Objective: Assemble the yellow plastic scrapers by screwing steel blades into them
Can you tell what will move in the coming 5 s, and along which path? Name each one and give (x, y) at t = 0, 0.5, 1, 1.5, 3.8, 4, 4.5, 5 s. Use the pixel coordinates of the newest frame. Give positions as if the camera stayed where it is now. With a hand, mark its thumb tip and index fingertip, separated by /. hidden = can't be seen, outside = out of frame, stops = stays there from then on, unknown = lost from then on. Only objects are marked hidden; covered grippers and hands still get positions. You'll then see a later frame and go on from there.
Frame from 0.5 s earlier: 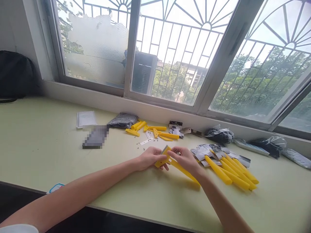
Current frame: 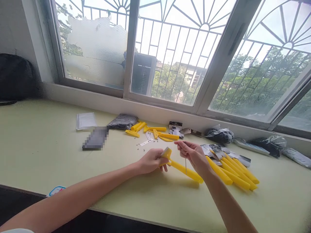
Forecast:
yellow plastic scraper: (173, 164) (167, 171) (157, 170) stops
small thin screwdriver: (186, 161) (184, 148) (150, 146) (142, 146) (181, 164) (163, 146) (149, 147) (149, 146)
left hand: (172, 160)/(167, 162) (158, 177)/(157, 183) (146, 174)/(145, 180) (147, 175)/(143, 180) (150, 179)/(157, 180) (150, 179)/(157, 180) (148, 178)/(156, 178) (148, 178)/(156, 178)
right hand: (180, 141)/(177, 146) (185, 138)/(181, 139) (150, 141)/(150, 147) (142, 141)/(143, 146) (192, 154)/(185, 161) (170, 140)/(167, 147) (151, 142)/(152, 148) (152, 142)/(151, 148)

